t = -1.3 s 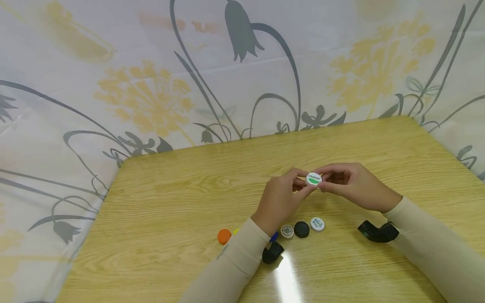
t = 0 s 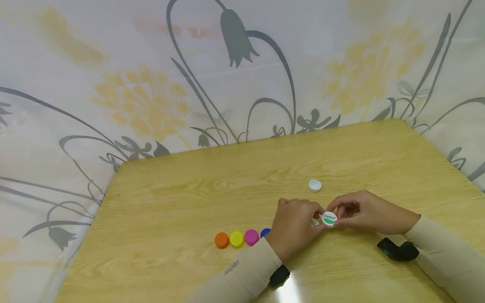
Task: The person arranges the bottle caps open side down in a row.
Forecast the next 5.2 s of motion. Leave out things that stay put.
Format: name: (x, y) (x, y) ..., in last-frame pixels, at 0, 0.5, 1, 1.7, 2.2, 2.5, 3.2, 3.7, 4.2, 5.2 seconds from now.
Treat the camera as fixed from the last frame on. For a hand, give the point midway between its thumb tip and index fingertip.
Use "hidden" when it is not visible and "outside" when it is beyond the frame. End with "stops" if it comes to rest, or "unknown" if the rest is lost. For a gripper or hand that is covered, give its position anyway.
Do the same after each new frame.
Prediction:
left hand: (329, 220) (328, 221) (327, 226) (324, 213) (318, 195) (317, 196) (317, 196) (313, 182) (314, 181) (314, 176)
right hand: (331, 219) (330, 220) (328, 225) (329, 205) (319, 184) (318, 187) (316, 190) (315, 181) (315, 181) (315, 175)

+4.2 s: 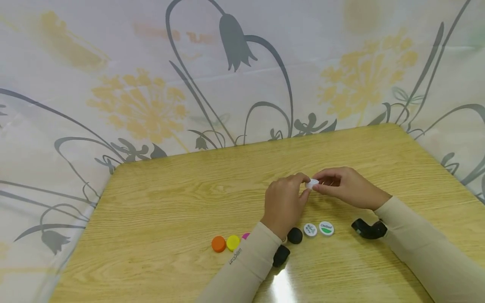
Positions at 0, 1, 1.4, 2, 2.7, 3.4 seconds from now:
white bottle cap with blue top label: (312, 183) (311, 180) (313, 182) (323, 187) (340, 210) (341, 225)
left hand: (311, 184) (311, 180) (313, 181) (323, 187) (338, 212) (338, 228)
right hand: (313, 185) (312, 179) (314, 178) (325, 183) (340, 213) (343, 228)

